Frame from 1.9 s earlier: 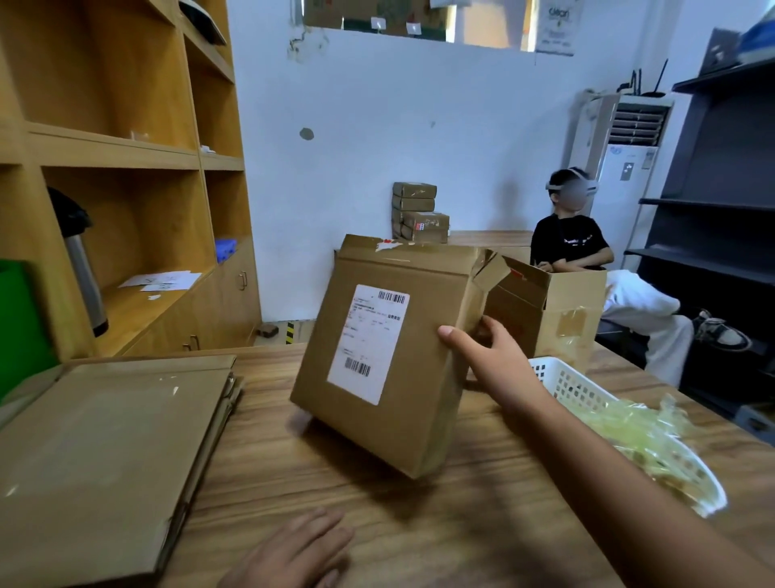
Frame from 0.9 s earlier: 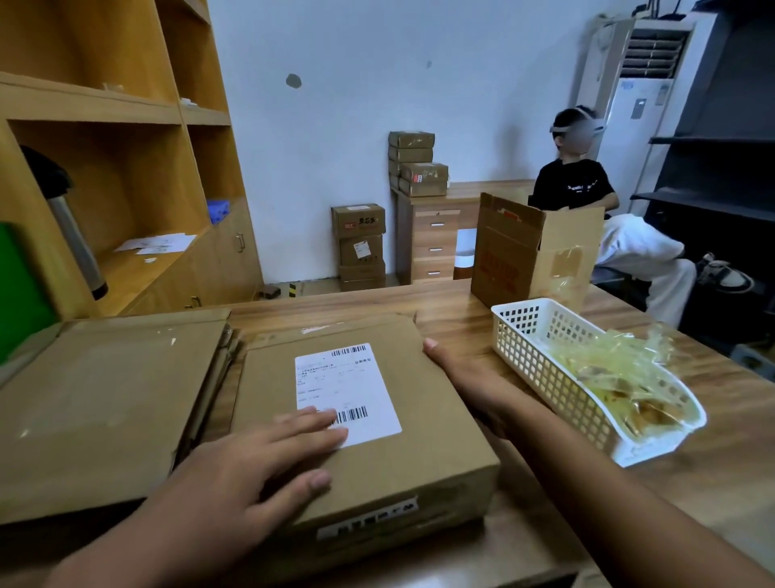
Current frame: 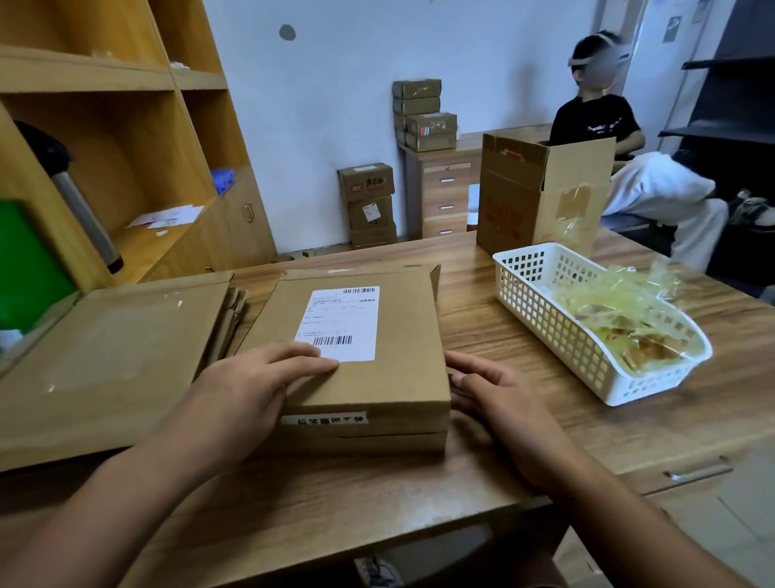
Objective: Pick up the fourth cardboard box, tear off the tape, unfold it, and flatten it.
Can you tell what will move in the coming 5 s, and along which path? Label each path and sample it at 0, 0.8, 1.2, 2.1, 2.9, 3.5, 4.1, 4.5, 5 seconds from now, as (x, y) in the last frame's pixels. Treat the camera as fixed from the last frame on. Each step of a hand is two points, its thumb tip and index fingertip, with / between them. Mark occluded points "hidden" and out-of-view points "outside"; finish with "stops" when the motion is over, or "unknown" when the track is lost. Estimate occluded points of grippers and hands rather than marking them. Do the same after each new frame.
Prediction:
flat cardboard box with white shipping label: (351, 358) (341, 356) (349, 352) (352, 345) (349, 345) (346, 343) (349, 345) (352, 350) (352, 352)
left hand: (278, 384)/(332, 361) (310, 368)/(353, 354) (378, 383)/(398, 347) (375, 377)/(393, 347) (373, 375)/(392, 348) (372, 375)/(391, 349) (368, 373)/(391, 351) (358, 372)/(386, 353) (353, 373)/(382, 356)
right hand: (457, 382)/(437, 355) (455, 403)/(435, 382) (459, 387)/(447, 356) (453, 375)/(451, 350) (453, 373)/(449, 349) (454, 370)/(450, 346) (458, 377)/(446, 360) stops

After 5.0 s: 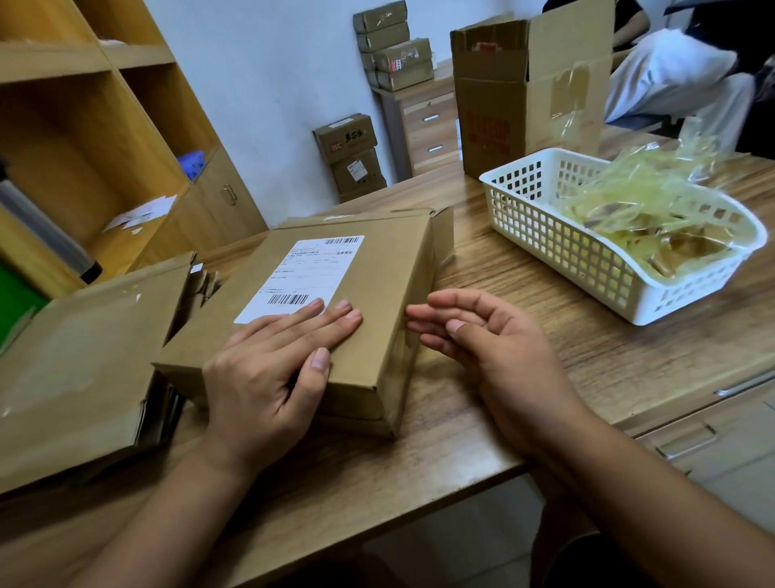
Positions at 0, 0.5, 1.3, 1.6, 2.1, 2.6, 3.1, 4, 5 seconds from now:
flat cardboard box with white shipping label: (312, 315) (314, 314) (312, 313) (312, 313) (311, 314) (327, 315) (335, 322) stops
left hand: (315, 340)/(352, 314) (317, 341)/(353, 313) (316, 340)/(353, 313) (317, 341)/(353, 312) (317, 341)/(353, 314) (306, 339)/(345, 324) (370, 345)/(337, 341) (345, 364)/(360, 312) (344, 361)/(357, 311)
right hand: (450, 319)/(431, 302) (453, 318)/(433, 300) (446, 326)/(423, 312) (450, 320)/(431, 305) (446, 323)/(423, 298) (460, 354)/(433, 335) (476, 345)/(468, 308) (444, 360)/(422, 332) (438, 362)/(418, 335)

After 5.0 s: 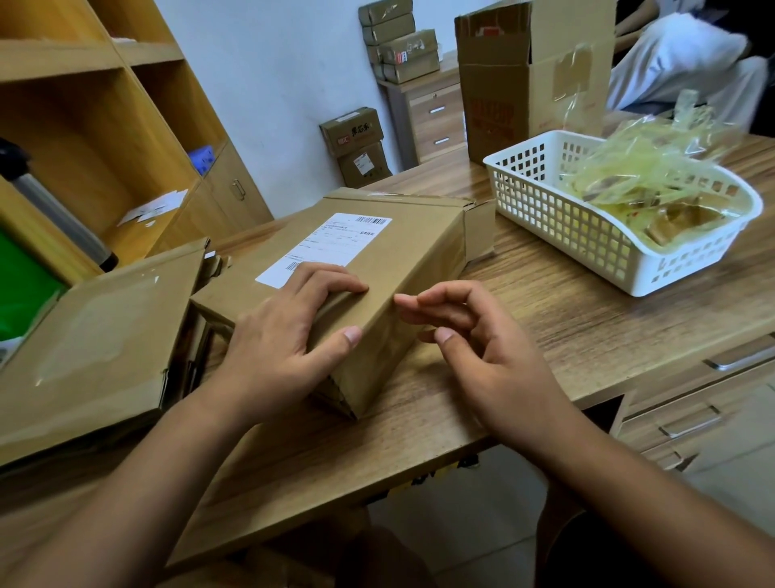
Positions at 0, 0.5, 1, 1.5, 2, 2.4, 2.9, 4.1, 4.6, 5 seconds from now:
flat cardboard box with white shipping label: (344, 289) (342, 290) (341, 289) (337, 289) (335, 291) (335, 291) (335, 292) (332, 292) (333, 291) (326, 293)
strip of clear packing tape: hidden hidden hidden hidden hidden hidden hidden (392, 315) (386, 324) (385, 360)
left hand: (353, 325)/(364, 282) (346, 316)/(365, 285) (344, 312)/(365, 287) (344, 314)/(364, 286) (343, 314)/(363, 287) (343, 314)/(363, 289) (341, 312)/(362, 289) (342, 313)/(363, 290) (339, 310)/(361, 289) (346, 301)/(363, 282)
right hand: (441, 329)/(422, 302) (436, 328)/(424, 299) (421, 311)/(423, 285) (396, 303)/(404, 283) (392, 312)/(403, 298) (392, 307)/(402, 289) (394, 308)/(408, 291) (400, 321)/(413, 300) (389, 322)/(399, 310) (399, 378)/(388, 348)

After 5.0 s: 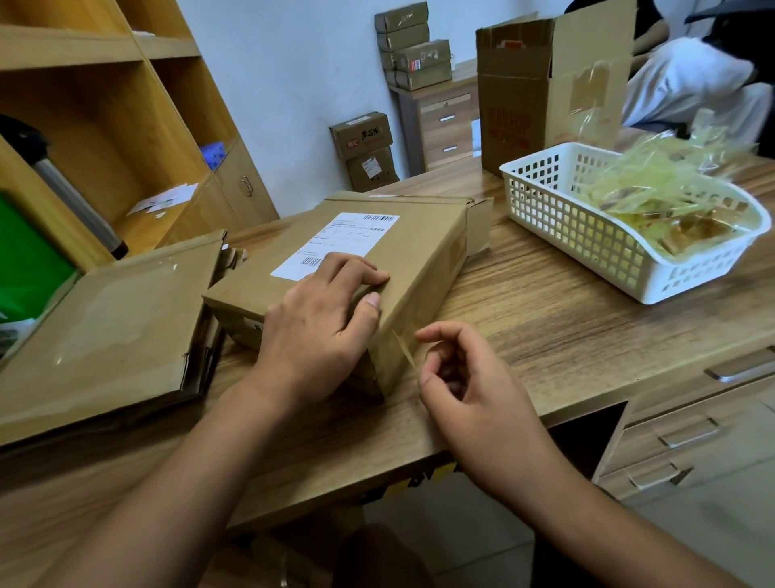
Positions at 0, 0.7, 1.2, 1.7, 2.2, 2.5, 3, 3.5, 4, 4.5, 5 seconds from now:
strip of clear packing tape: (407, 352) (428, 319) (434, 367) (480, 319) (452, 327) (417, 342) (438, 318) (407, 347) (431, 342) (381, 358) (404, 338)
left hand: (372, 293)/(386, 277) (397, 287)/(405, 262) (420, 309)/(405, 253) (392, 316)/(395, 261) (400, 299)/(404, 252) (413, 296)/(400, 254) (373, 313)/(381, 261) (384, 306)/(387, 260) (354, 318)/(370, 269) (362, 306)/(361, 272) (349, 313)/(364, 275)
right hand: (419, 370)/(411, 340) (446, 321)/(437, 314) (452, 394)/(453, 404) (501, 317)/(523, 323) (470, 368)/(483, 372) (430, 382)/(438, 353) (451, 328)/(451, 305) (399, 385)/(408, 379) (441, 358)/(418, 314) (383, 411)/(390, 370) (433, 356)/(422, 343)

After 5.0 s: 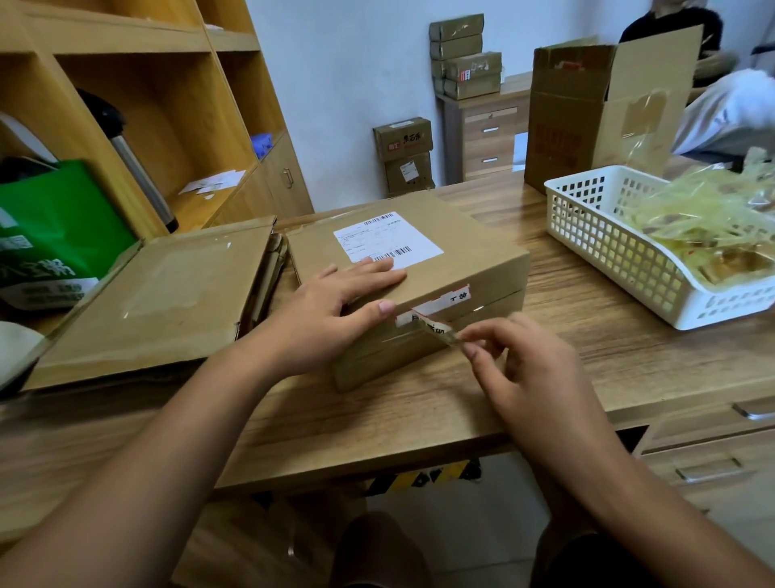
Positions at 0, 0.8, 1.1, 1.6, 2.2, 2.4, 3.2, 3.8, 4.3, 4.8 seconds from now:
flat cardboard box with white shipping label: (404, 276) (404, 277) (404, 274) (398, 273) (397, 273) (394, 271) (382, 273) (373, 274) stops
strip of clear packing tape: (441, 331) (441, 347) (435, 357) (431, 395) (536, 355) (511, 395) (457, 339) (413, 370) (444, 353) (425, 371)
left hand: (392, 302)/(408, 270) (375, 301)/(402, 279) (385, 289)/(410, 269) (387, 285)/(399, 263) (405, 311)/(416, 269) (422, 306)/(425, 263) (392, 304)/(412, 265) (422, 297)/(425, 258) (377, 301)/(403, 267) (381, 301)/(404, 273)
right hand: (466, 350)/(456, 338) (462, 359)/(451, 326) (459, 386)/(436, 365) (438, 416)/(451, 412) (501, 334)/(539, 355) (476, 374)/(511, 397) (467, 362)/(462, 327) (424, 410)/(419, 404) (448, 381)/(462, 387) (421, 397)/(439, 399)

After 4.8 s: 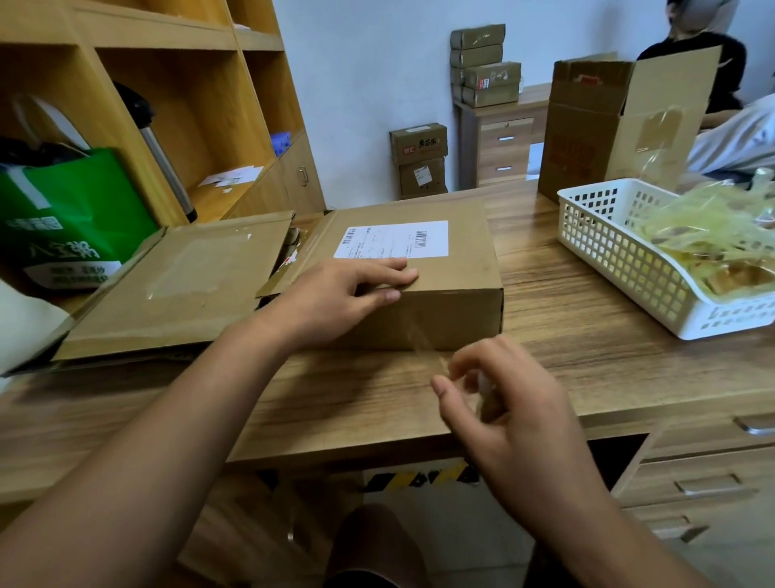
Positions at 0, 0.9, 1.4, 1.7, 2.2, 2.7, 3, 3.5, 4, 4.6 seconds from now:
strip of clear packing tape: (436, 359) (449, 318) (584, 226) (604, 238) (641, 237) (764, 124) (722, 209) (753, 227) (715, 221) hidden
right hand: (431, 383)/(448, 386) (468, 342)/(441, 296) (603, 236)/(581, 210) (597, 249)/(587, 238) (595, 251)/(587, 241) outside (732, 204)/(732, 213) (741, 246)/outside (744, 211)/(750, 171) (481, 319)/(499, 245)

